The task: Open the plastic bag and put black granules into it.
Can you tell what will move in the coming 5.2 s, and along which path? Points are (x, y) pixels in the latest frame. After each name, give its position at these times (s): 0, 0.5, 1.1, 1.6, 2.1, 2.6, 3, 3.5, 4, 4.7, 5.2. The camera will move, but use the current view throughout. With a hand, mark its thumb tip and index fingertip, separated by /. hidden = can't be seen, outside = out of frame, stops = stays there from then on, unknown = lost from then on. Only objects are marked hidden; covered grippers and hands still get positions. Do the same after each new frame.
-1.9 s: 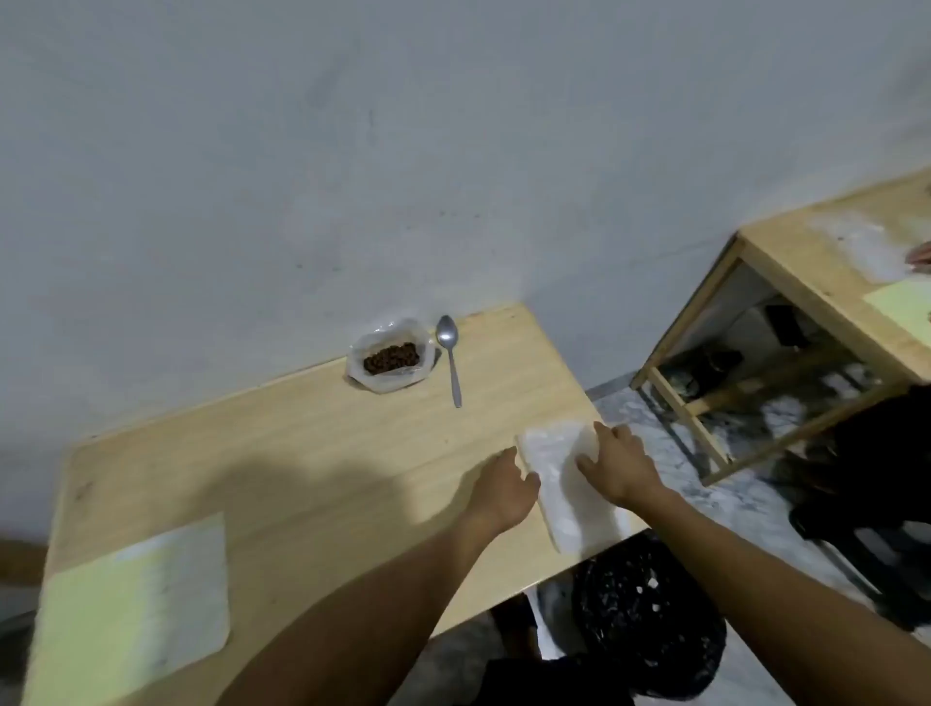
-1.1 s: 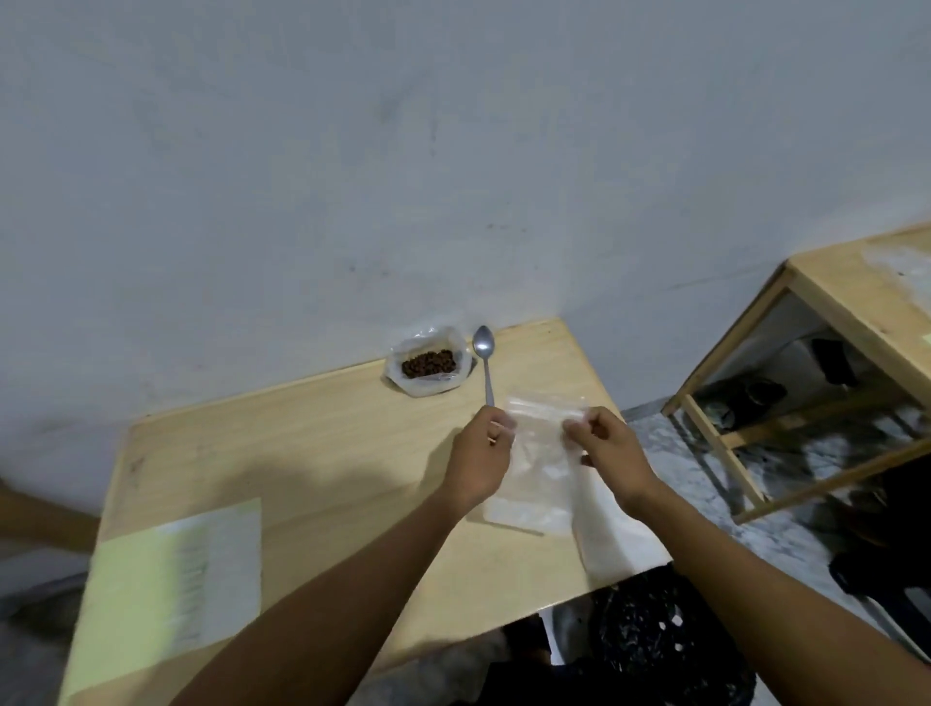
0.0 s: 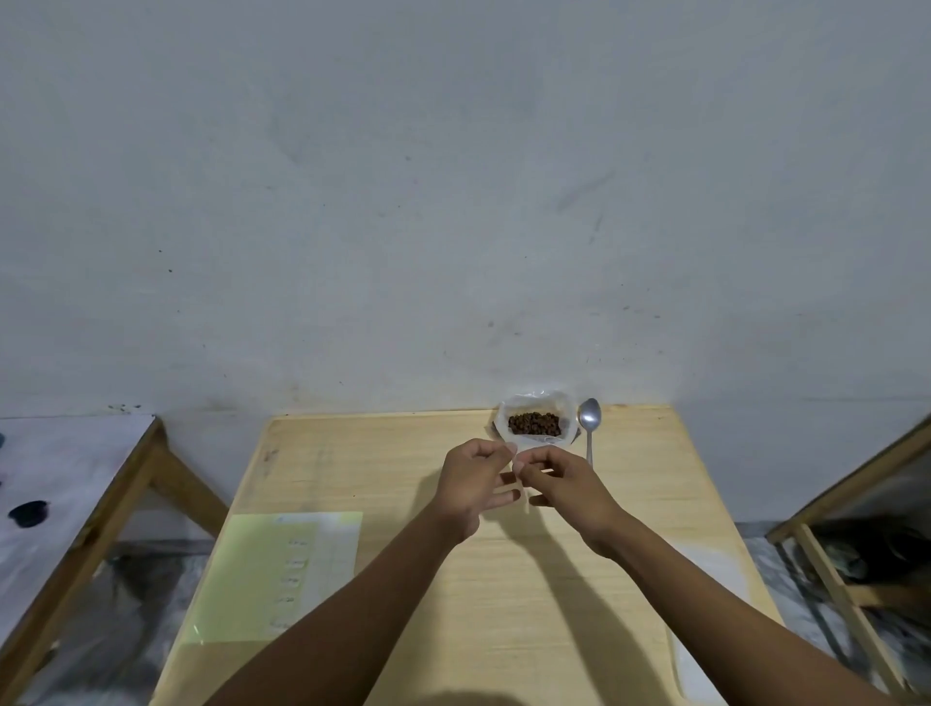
clear zip plastic bag: (515, 477) (519, 481) (514, 477) (518, 477) (533, 474) (525, 475) (495, 483) (490, 440) (510, 441) (485, 432) (488, 426)
metal spoon: (589, 429) (589, 429) (589, 429) (589, 429) (589, 429) (589, 429) (589, 429) (589, 429) (591, 427) (612, 396) (579, 388)
left hand: (514, 447)/(512, 455) (509, 461)/(513, 463) (508, 472)/(513, 490) (503, 481)/(484, 432) (528, 480)/(519, 460) (504, 503)/(495, 459) (471, 505)/(465, 470) (484, 468)/(463, 443) (510, 464)/(485, 442) (482, 454)/(460, 433) (482, 446)/(464, 425)
right hand: (515, 464)/(514, 467) (526, 468)/(516, 472) (537, 481)/(537, 490) (551, 465)/(551, 478) (575, 449)/(571, 459) (566, 474)/(564, 471) (540, 483)/(537, 489) (599, 479)/(603, 481) (592, 447)/(593, 455) (637, 423)/(641, 408) (605, 377)/(595, 371)

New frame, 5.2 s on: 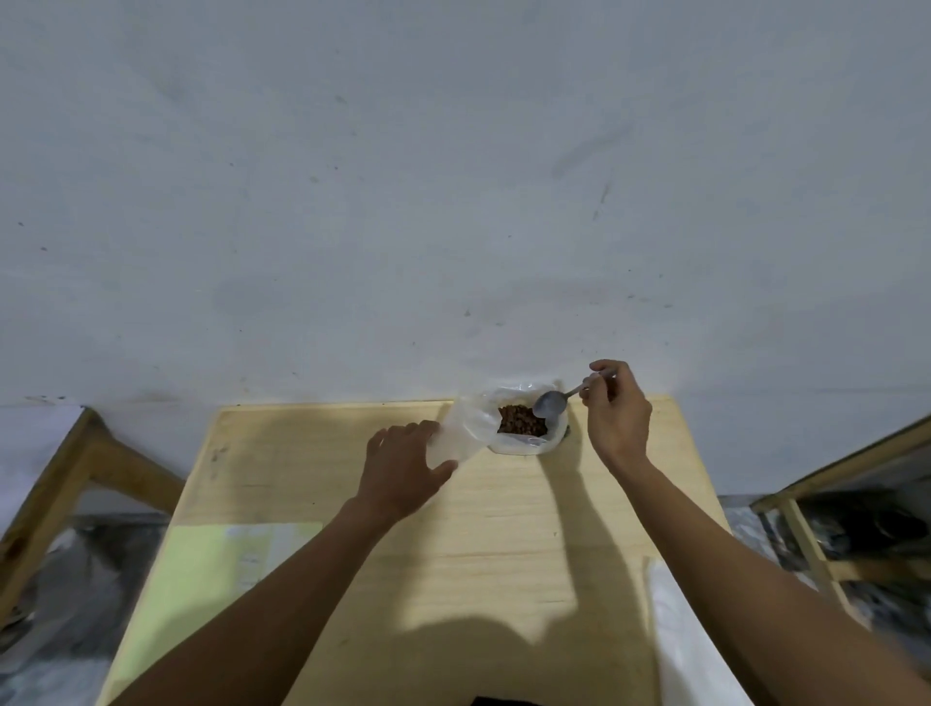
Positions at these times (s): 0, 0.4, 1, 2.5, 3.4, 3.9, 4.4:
clear zip plastic bag: (463, 432) (463, 450) (471, 443) (463, 448) (461, 437) (448, 430) (429, 438)
metal spoon: (570, 393) (553, 419) (572, 408) (544, 420) (540, 417) (515, 403) (529, 471)
left hand: (455, 458)/(435, 431) (456, 474)/(438, 445) (463, 469)/(445, 440) (453, 472)/(438, 455) (449, 464)/(437, 445) (435, 452)/(425, 433) (417, 469)/(403, 445)
right hand: (601, 380)/(590, 372) (580, 419)/(569, 414) (613, 405)/(600, 400) (570, 426)/(556, 423) (581, 421)/(566, 416) (564, 412)/(550, 404) (580, 466)/(568, 460)

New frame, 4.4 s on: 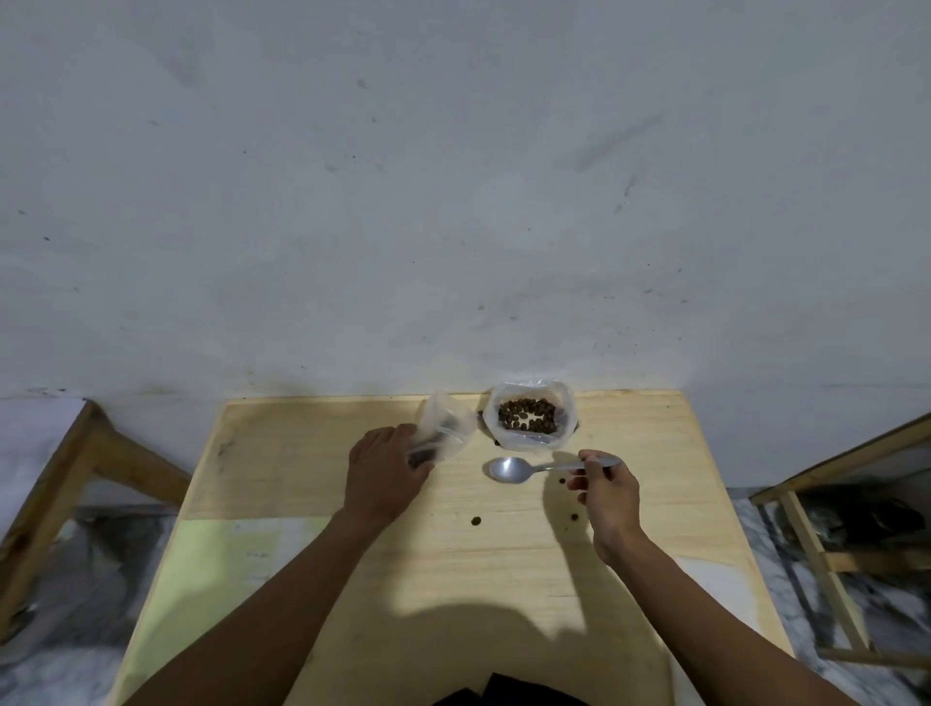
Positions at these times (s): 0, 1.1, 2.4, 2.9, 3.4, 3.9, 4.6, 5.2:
clear zip plastic bag: (439, 432) (499, 422) (536, 400) (502, 431) (493, 426) (478, 422) (424, 499) (380, 597)
metal spoon: (543, 467) (544, 504) stops
left hand: (428, 464)/(414, 439) (499, 439)/(481, 400) (462, 395)/(457, 379) (479, 393)/(475, 390) (477, 385)/(466, 396) (443, 383)/(431, 396) (384, 427)/(379, 418) (369, 615)/(345, 553)
right hand: (592, 462)/(580, 455) (528, 402)/(522, 404) (580, 360)/(570, 361) (510, 391)/(513, 387) (496, 379)/(499, 380) (503, 384)/(507, 391) (465, 486)/(457, 483) (408, 619)/(424, 553)

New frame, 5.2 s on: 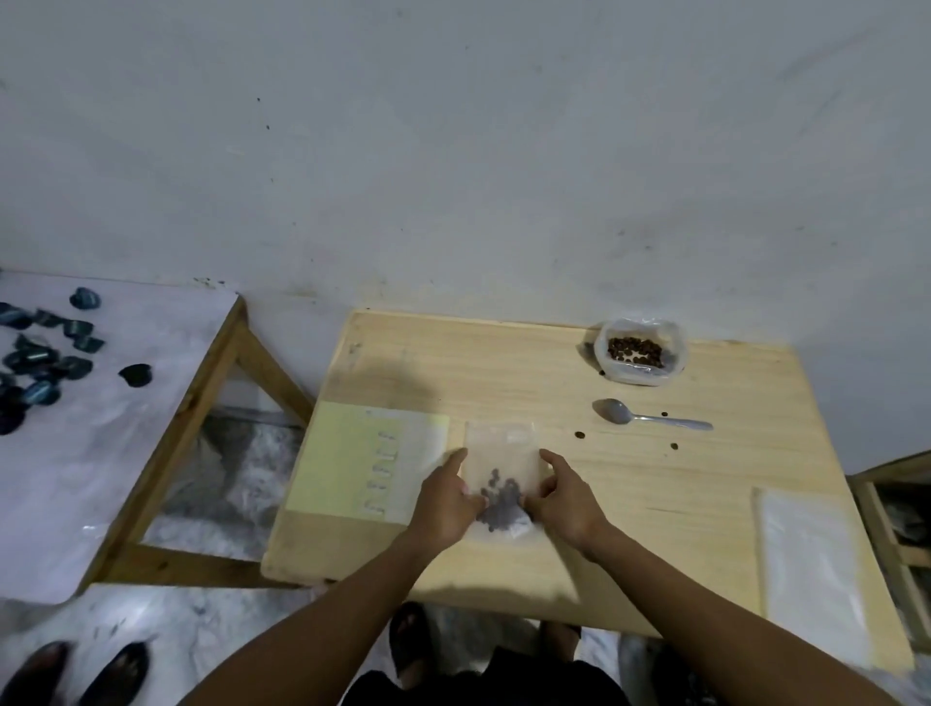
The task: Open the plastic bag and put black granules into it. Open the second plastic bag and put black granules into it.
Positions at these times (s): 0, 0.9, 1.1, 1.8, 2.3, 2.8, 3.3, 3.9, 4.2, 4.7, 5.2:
clear zip plastic bag: (812, 575) (812, 575) (812, 575) (816, 532) (722, 430) (605, 349) (601, 361) (606, 354) (604, 350) (595, 340) (596, 345)
left hand: (487, 496)/(463, 445) (620, 458)/(611, 412) (720, 501)/(704, 458) (780, 526)/(767, 486) (694, 394)/(696, 365) (576, 308)/(568, 313) (592, 325)/(589, 339) (595, 353)/(600, 350) (603, 346)/(597, 356) (583, 346)/(584, 359) (575, 354)/(570, 315)
right hand: (524, 502)/(536, 454) (682, 479)/(702, 453) (783, 514)/(817, 496) (839, 548)/(855, 546) (759, 402)/(749, 398) (591, 348)/(583, 333) (593, 330)/(581, 330) (608, 357)/(592, 346) (602, 347)/(587, 372) (634, 330)/(631, 362) (625, 335)/(603, 335)

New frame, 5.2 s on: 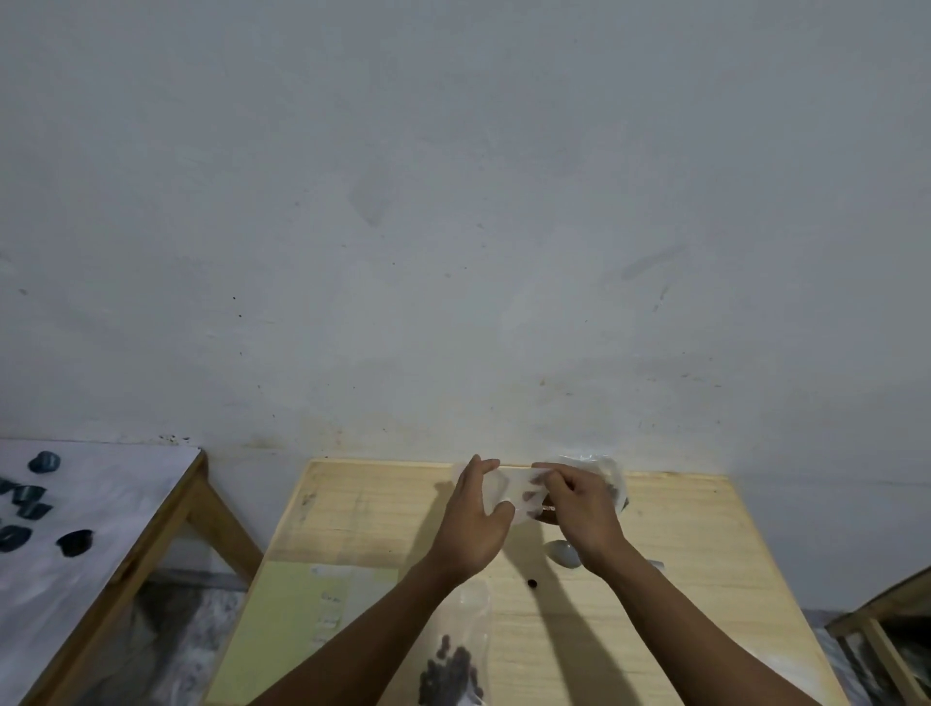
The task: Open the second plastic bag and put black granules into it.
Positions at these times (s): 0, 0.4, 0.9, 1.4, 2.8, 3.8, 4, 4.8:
clear zip plastic bag: (515, 491) (513, 494) (529, 515) (515, 531) (515, 514) (511, 530) (506, 530) (515, 517)
metal spoon: (570, 555) (570, 555) (570, 555) (595, 558) (605, 453) (599, 484) (590, 491) (598, 475)
left hand: (504, 499)/(498, 460) (516, 515)/(492, 465) (537, 549)/(505, 492) (515, 560)/(493, 513) (513, 540)/(496, 497) (509, 558)/(493, 515) (504, 559)/(487, 515) (512, 544)/(494, 499)
right hand: (547, 478)/(525, 479) (549, 470)/(533, 464) (572, 497)/(550, 492) (623, 560)/(612, 553) (617, 437)/(629, 436) (633, 462)/(624, 461) (626, 484)/(613, 479) (656, 469)/(639, 462)

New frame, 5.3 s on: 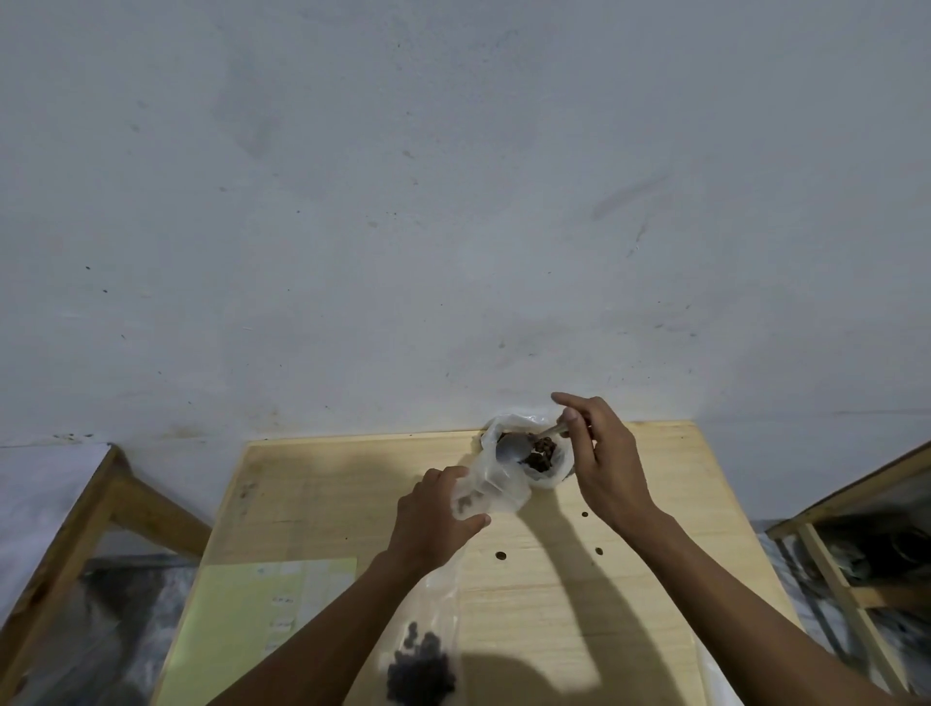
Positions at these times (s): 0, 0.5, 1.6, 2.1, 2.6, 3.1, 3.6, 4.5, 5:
clear zip plastic bag: (490, 488) (493, 482) (490, 485) (494, 479) (437, 492) (449, 489) (487, 468) (495, 491) (493, 490)
metal spoon: (540, 435) (577, 434) (574, 441) (534, 442) (575, 496) (574, 525) (576, 539) stops
left hand: (489, 516)/(466, 469) (498, 514)/(473, 473) (489, 512)/(464, 470) (496, 511)/(468, 464) (450, 530)/(415, 484) (462, 525)/(426, 477) (501, 510)/(460, 448) (473, 455)/(470, 460) (482, 457)/(476, 467)
right hand: (573, 410)/(555, 397) (611, 426)/(601, 413) (620, 427)/(602, 423) (557, 416)/(540, 412) (632, 461)/(613, 459) (622, 499)/(617, 511) (539, 475)/(534, 463) (520, 458)/(514, 444) (501, 461)/(502, 459)

